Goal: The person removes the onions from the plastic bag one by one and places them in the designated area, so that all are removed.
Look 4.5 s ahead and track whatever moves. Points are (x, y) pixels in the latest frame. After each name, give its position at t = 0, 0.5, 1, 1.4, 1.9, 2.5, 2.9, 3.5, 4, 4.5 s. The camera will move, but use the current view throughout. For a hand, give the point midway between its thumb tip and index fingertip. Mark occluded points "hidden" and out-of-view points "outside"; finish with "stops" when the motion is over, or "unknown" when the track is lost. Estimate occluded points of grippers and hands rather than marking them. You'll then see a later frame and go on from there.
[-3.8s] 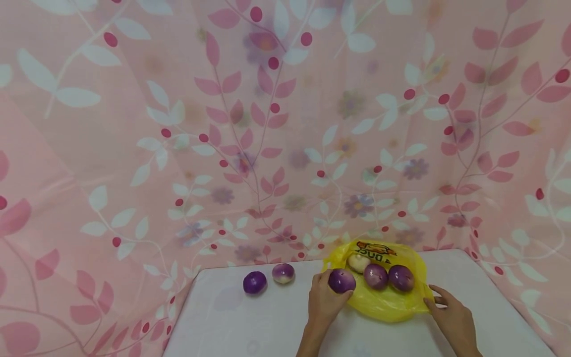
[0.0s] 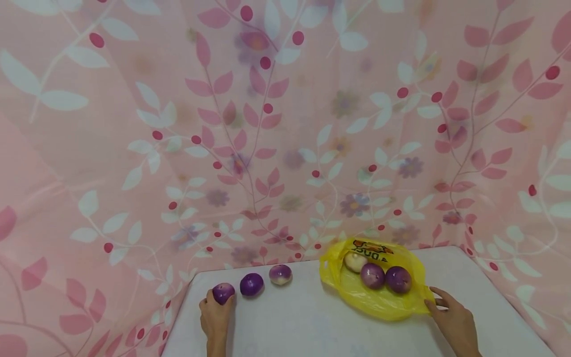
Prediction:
left hand: (219, 296) (218, 297) (214, 295) (221, 288) (238, 282) (262, 282) (278, 281) (305, 281) (321, 282) (338, 281)

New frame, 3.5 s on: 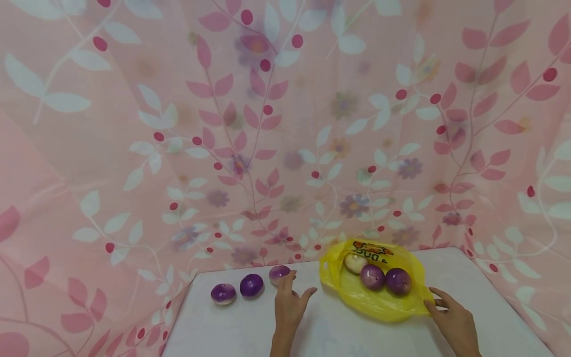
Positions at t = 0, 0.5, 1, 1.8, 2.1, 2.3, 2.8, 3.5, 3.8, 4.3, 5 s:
left hand: (304, 282) (321, 282) (337, 282) (363, 280) (369, 280) (374, 278) (387, 280) (395, 285) (399, 286) (404, 287) (405, 290)

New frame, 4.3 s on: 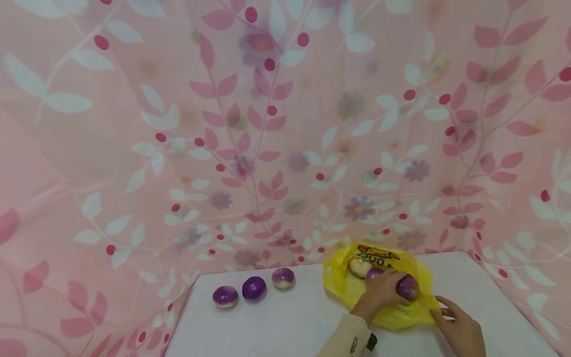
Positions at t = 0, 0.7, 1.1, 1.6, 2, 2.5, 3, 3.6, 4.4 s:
dark purple onion: (407, 288) (407, 291) (407, 292) (404, 290) (402, 289) (393, 284) (379, 279) (357, 276) (326, 282)
left hand: (410, 292) (411, 295) (413, 296) (409, 292) (407, 291) (398, 286) (385, 280) (362, 277) (330, 282)

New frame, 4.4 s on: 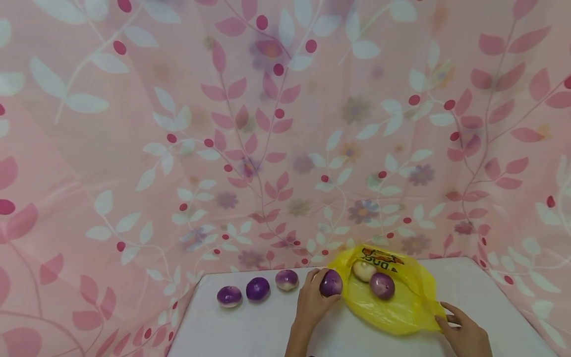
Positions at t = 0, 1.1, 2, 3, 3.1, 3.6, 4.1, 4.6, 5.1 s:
dark purple onion: (330, 284) (297, 298) (291, 304) stops
left hand: (333, 284) (298, 297) (292, 304) (292, 299) (295, 299) (311, 295) (331, 292) (348, 289) (359, 283)

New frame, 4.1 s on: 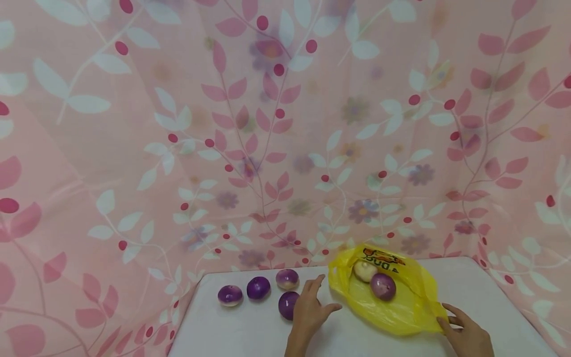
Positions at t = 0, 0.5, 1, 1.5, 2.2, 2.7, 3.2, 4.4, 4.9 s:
left hand: (331, 292) (348, 288) (359, 282) (369, 282) (377, 284) (383, 287) (391, 290) (390, 294) (386, 287)

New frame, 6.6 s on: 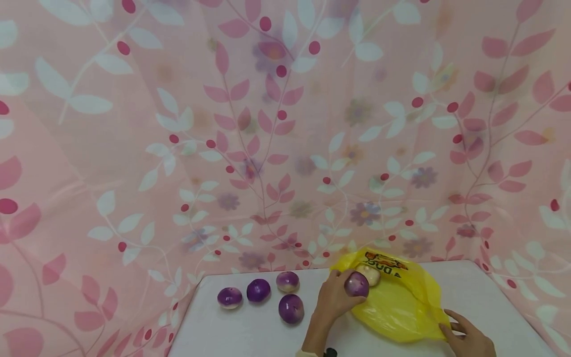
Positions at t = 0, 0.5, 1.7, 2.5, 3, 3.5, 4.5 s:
light purple onion: (357, 285) (345, 283) (308, 282) (285, 289) (272, 294) (262, 305) (262, 318)
left hand: (360, 287) (346, 284) (309, 280) (284, 289) (273, 294) (261, 304) (261, 317)

